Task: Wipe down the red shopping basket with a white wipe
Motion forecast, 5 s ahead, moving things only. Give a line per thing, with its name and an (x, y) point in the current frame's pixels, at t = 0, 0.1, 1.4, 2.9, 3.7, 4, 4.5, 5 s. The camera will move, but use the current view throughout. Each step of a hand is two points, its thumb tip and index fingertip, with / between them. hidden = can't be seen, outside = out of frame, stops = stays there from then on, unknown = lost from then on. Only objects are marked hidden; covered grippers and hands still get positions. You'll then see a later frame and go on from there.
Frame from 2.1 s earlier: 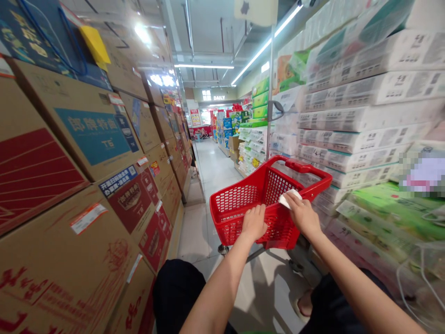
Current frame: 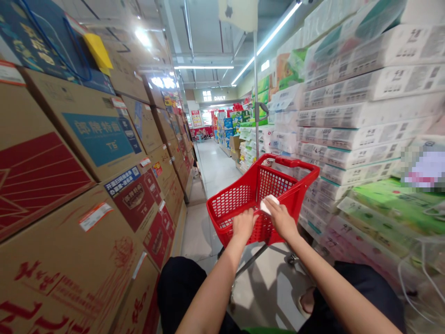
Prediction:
red shopping basket cart: (261, 204) (260, 204) (259, 201) (258, 203) (253, 204) (251, 203) stops
white wipe: (269, 203) (264, 207) (268, 208) (277, 209) (272, 219) (272, 211) (272, 224) (272, 228)
left hand: (257, 216)/(251, 214) (257, 217)/(253, 213) (264, 220)/(260, 218) (270, 233)/(265, 233) (273, 232)/(267, 235) (275, 238)/(267, 231) (272, 239)/(261, 233) (269, 236)/(262, 230)
right hand: (276, 215)/(265, 198) (272, 219)/(260, 202) (274, 219)/(263, 205) (282, 218)/(271, 207) (278, 228)/(267, 216) (279, 221)/(267, 209) (281, 235)/(266, 220) (282, 240)/(268, 221)

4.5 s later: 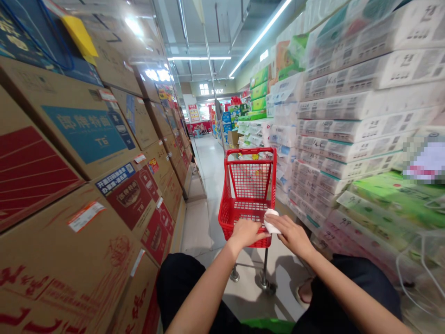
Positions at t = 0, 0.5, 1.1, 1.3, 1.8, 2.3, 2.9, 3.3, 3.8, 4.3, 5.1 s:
white wipe: (271, 220) (271, 224) (280, 216) (281, 218) (274, 221) (271, 222) (274, 222) (290, 214) (288, 211) (281, 213) (288, 210)
left hand: (271, 236)/(259, 230) (268, 232)/(261, 226) (262, 229)/(254, 225) (263, 229)/(255, 225) (264, 228)/(259, 224) (265, 227)/(263, 223) (268, 228)/(264, 223) (266, 228)/(259, 224) (264, 226)/(260, 221) (268, 225)/(264, 219) (269, 226)/(266, 222)
right hand: (280, 231)/(265, 217) (281, 236)/(267, 217) (288, 232)/(277, 211) (290, 233)/(277, 215) (283, 235)/(272, 217) (280, 237)/(269, 217) (283, 237)/(271, 216) (294, 228)/(286, 209) (293, 225)/(283, 208) (287, 226)/(276, 209) (292, 222)/(283, 206)

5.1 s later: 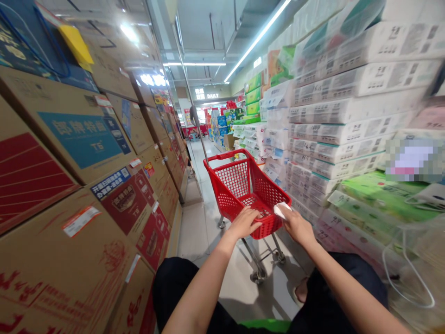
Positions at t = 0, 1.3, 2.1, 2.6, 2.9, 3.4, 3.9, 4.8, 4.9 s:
red shopping basket cart: (246, 197) (245, 197) (246, 198) (245, 198) (243, 199) stops
white wipe: (282, 210) (283, 212) (280, 218) (291, 213) (292, 210) (279, 208) (271, 207) (285, 208) (291, 208)
left hand: (263, 225)/(261, 222) (269, 218)/(268, 214) (269, 219)/(271, 209) (273, 216)/(277, 210) (267, 214)/(273, 204) (256, 216)/(267, 204) (258, 219)/(266, 200) (263, 222)/(269, 200) (265, 222)/(269, 200)
right hand: (286, 221)/(277, 206) (285, 223)/(280, 208) (284, 229)/(276, 213) (292, 223)/(285, 211) (295, 219)/(288, 207) (284, 221)/(277, 203) (276, 218)/(269, 201) (288, 219)/(282, 203) (292, 219)/(288, 204)

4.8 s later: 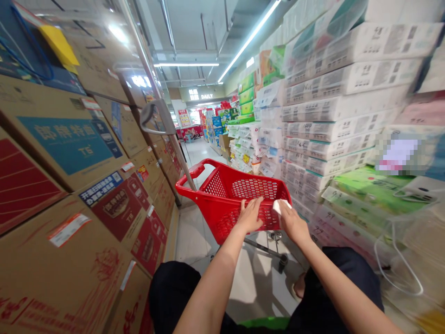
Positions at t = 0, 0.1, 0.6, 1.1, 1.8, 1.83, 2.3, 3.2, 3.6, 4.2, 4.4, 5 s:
white wipe: (280, 206) (286, 206) (279, 206) (273, 202) (265, 203) (265, 203) (275, 204) (268, 206) (291, 208) (278, 208) (283, 208) (272, 204)
left hand: (260, 221)/(264, 199) (261, 221)/(265, 199) (261, 220)/(268, 200) (249, 210)/(256, 197) (255, 212)/(260, 198) (254, 212)/(260, 198) (255, 213)/(261, 199) (252, 216)/(257, 200) (253, 217)/(257, 201) (251, 217)/(255, 201) (254, 218)/(258, 201) (244, 213)/(249, 198)
right hand: (283, 217)/(277, 202) (288, 217)/(283, 202) (282, 217)/(275, 201) (277, 213)/(271, 198) (269, 213)/(262, 199) (268, 214)/(261, 199) (278, 214)/(271, 199) (274, 217)/(265, 201) (293, 218)/(288, 203) (282, 219)/(277, 203) (282, 219)/(278, 201) (274, 215)/(267, 199)

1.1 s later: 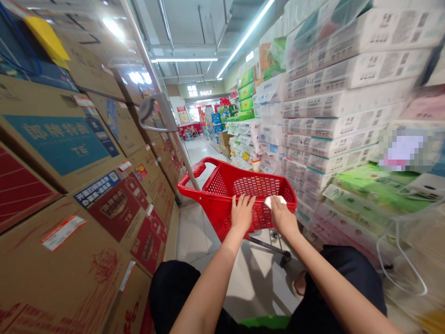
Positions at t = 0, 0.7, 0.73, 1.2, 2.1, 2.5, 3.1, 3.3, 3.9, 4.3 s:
white wipe: (274, 201) (265, 202) (265, 202) (276, 203) (269, 205) (293, 208) (279, 207) (284, 208) (273, 203) (262, 204)
left hand: (249, 209)/(256, 197) (255, 211)/(261, 197) (254, 211)/(260, 197) (256, 213)/(261, 198) (252, 215)/(258, 199) (253, 216)/(257, 200) (251, 217)/(255, 200) (254, 217)/(258, 200) (244, 213)/(249, 197) (239, 212)/(244, 195)
right hand: (278, 212)/(272, 197) (269, 213)/(262, 198) (269, 213)/(262, 198) (279, 214)/(272, 198) (275, 217)/(265, 200) (294, 218)/(289, 202) (283, 219)/(277, 202) (283, 218)/(279, 201) (275, 215)/(268, 198) (267, 216)/(256, 199)

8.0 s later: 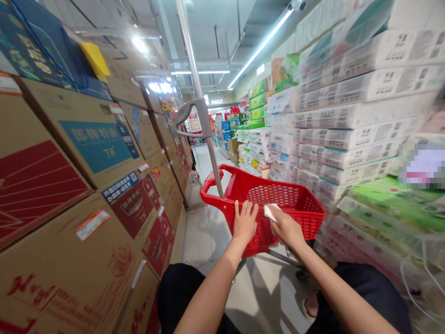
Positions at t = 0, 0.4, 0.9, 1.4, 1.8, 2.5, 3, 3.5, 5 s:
red shopping basket cart: (261, 210) (259, 209) (254, 208) (250, 208) (246, 210) (246, 210) (244, 210) (249, 208) (255, 205)
white wipe: (270, 212) (300, 214) (274, 216) (305, 222) (299, 225) (299, 222) (300, 224) (306, 231) (283, 231)
left hand: (256, 221)/(258, 205) (250, 219)/(253, 203) (263, 225)/(265, 209) (258, 226)/(262, 210) (257, 225)/(257, 213) (258, 225)/(260, 214) (254, 223)/(258, 217) (252, 216)/(252, 217) (268, 226)/(272, 228)
right hand: (276, 223)/(269, 206) (303, 222)/(298, 210) (279, 228)/(268, 209) (310, 232)/(302, 218) (304, 234)/(297, 221) (305, 232)/(297, 218) (306, 233)/(298, 220) (314, 239)/(300, 227) (292, 242)/(282, 229)

